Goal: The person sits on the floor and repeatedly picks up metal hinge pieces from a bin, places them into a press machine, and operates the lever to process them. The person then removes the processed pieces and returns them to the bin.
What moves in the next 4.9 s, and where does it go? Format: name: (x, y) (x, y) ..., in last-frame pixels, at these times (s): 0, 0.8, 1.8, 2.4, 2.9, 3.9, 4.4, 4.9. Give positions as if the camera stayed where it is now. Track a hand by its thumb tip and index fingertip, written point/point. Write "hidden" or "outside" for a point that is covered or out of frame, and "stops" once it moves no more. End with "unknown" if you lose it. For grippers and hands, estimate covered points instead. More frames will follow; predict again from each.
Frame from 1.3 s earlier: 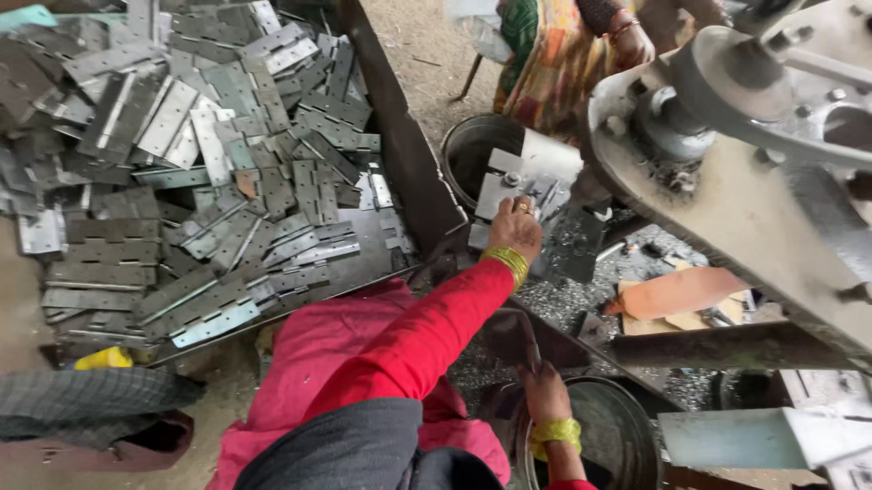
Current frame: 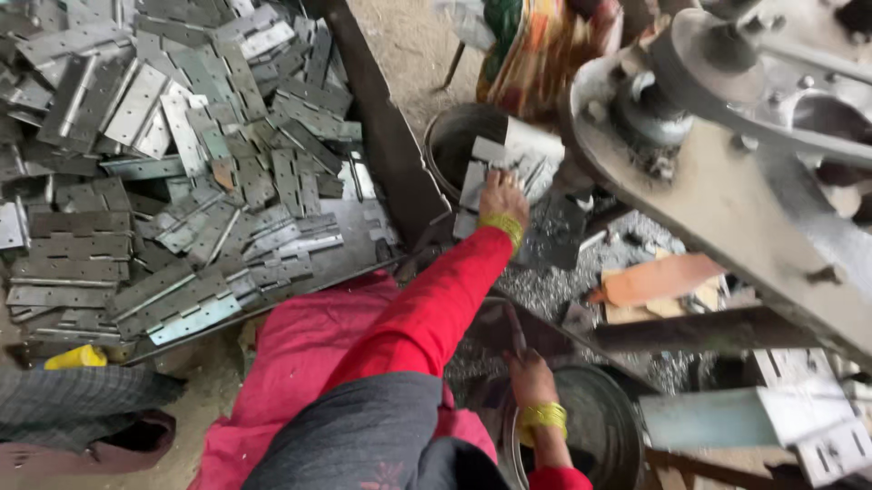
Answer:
steel hinge: (525, 178) (523, 172) (507, 234) (513, 230) (512, 218) (510, 216) (513, 200) (522, 182)
metal machine lever: (516, 335) (506, 342) (527, 326) (527, 315) (511, 337) (512, 330) (520, 329) (529, 327)
left hand: (517, 189)/(514, 176) (509, 198)/(509, 190) (514, 266)/(501, 249) (512, 258)/(503, 235) (505, 249)/(500, 229) (515, 246)/(511, 227) (496, 194)/(500, 195) (518, 207)/(510, 204)
right hand: (508, 347)/(521, 350) (492, 359)/(507, 360) (547, 315)/(560, 310) (530, 307)/(546, 303) (512, 343)/(526, 345) (509, 344)/(523, 347) (513, 344)/(527, 347) (519, 346)/(534, 345)

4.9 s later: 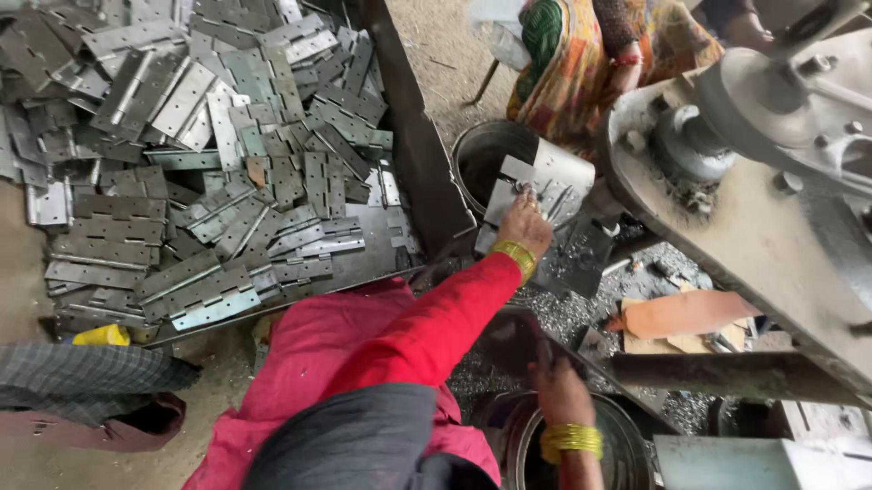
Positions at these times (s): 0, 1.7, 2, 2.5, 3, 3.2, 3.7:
shiny steel hinge: (332, 241) (338, 246) (340, 239) (424, 265) (527, 254) (535, 244) (537, 223)
metal machine lever: (542, 350) (558, 327) (563, 331) (549, 335) (544, 333) (543, 345) (550, 347)
left hand: (542, 228)/(534, 224) (336, 249)/(335, 232) (353, 225)/(351, 227) (429, 250)/(428, 230) (527, 281)/(526, 266) (533, 278)/(532, 262) (526, 244)/(534, 239)
right hand: (531, 369)/(547, 369) (567, 344)/(580, 334) (578, 348)/(589, 342) (547, 345)/(571, 341) (531, 347)/(560, 329) (531, 362)/(560, 350) (540, 366)/(554, 370)

